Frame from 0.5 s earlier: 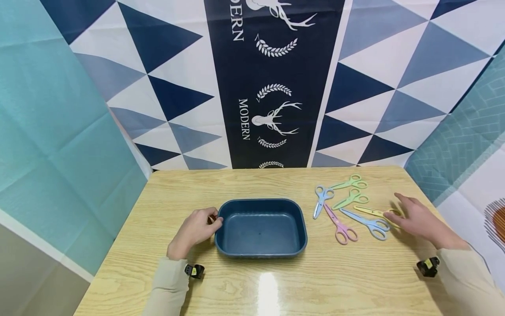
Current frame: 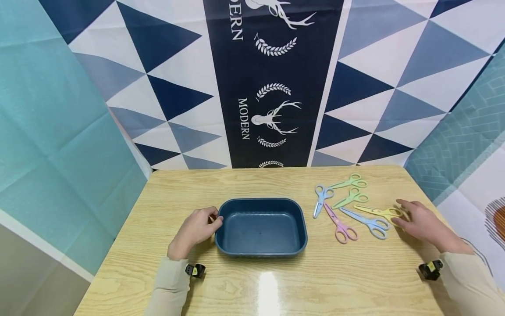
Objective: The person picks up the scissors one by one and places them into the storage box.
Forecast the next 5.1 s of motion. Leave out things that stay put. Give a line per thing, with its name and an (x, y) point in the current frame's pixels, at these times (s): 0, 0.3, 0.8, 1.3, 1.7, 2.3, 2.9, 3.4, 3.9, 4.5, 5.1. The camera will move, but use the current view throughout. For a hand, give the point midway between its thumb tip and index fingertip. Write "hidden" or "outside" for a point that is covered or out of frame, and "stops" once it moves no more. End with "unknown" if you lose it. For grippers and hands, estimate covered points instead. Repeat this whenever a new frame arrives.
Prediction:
yellow scissors: (383, 212) (383, 213) (382, 213) (381, 213) (382, 214) (381, 215) (381, 215) (380, 215) (377, 213) (371, 211) (361, 205)
right hand: (403, 210) (402, 213) (401, 219) (401, 219) (402, 218) (403, 218) (403, 218) (401, 218) (397, 218) (389, 213) (379, 208)

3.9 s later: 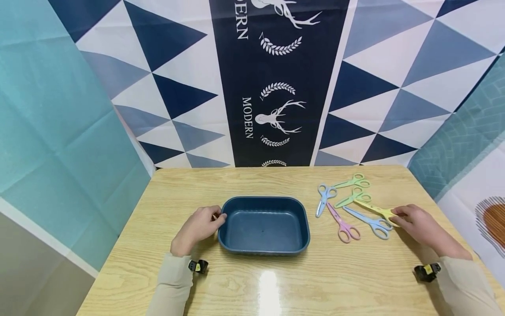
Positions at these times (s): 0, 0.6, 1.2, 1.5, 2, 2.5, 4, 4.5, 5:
yellow scissors: (382, 212) (375, 208) (366, 203) (360, 201) (353, 199) (345, 196) (316, 185) (308, 186) (297, 187)
right hand: (400, 218) (392, 213) (382, 207) (376, 206) (370, 203) (362, 200) (333, 188) (325, 187) (314, 188)

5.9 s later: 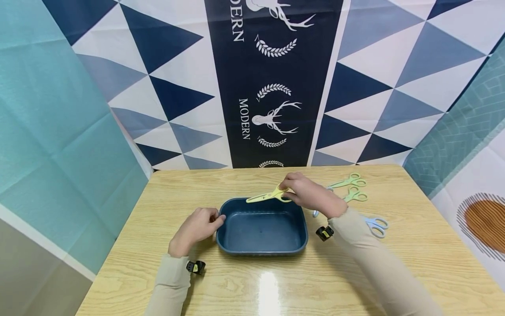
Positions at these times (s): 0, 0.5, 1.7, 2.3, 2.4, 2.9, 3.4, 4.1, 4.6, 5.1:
yellow scissors: (274, 195) (266, 198) (249, 212) (247, 219) (247, 219) (246, 225) (247, 229) stops
right hand: (289, 194) (281, 197) (264, 209) (260, 214) (260, 214) (260, 219) (260, 222) (261, 224) stops

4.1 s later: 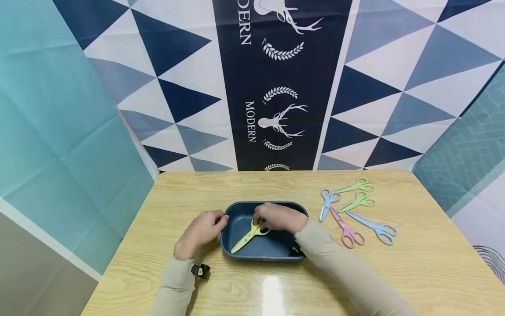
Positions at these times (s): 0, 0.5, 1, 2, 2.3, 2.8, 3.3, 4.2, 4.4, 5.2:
right hand: (266, 228) (267, 230) (266, 230) (266, 218) (269, 212) (275, 208) (294, 204) (327, 199) (330, 199) (352, 200)

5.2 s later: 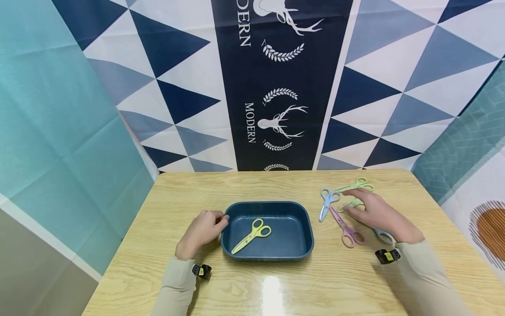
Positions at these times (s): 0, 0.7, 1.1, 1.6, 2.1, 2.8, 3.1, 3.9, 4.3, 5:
right hand: (351, 201) (365, 203) (367, 197) (369, 196) (372, 197) (372, 196) (372, 197) (371, 201) stops

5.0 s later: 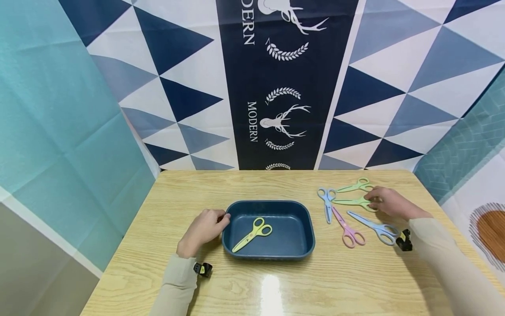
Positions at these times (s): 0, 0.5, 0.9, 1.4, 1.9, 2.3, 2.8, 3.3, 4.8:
light green scissors: (359, 202) (365, 202) (364, 202) (365, 201) (363, 201) (361, 201) (358, 199) (352, 197) (337, 189)
right hand: (374, 203) (381, 202) (381, 202) (383, 203) (381, 202) (378, 203) (375, 201) (369, 200) (353, 190)

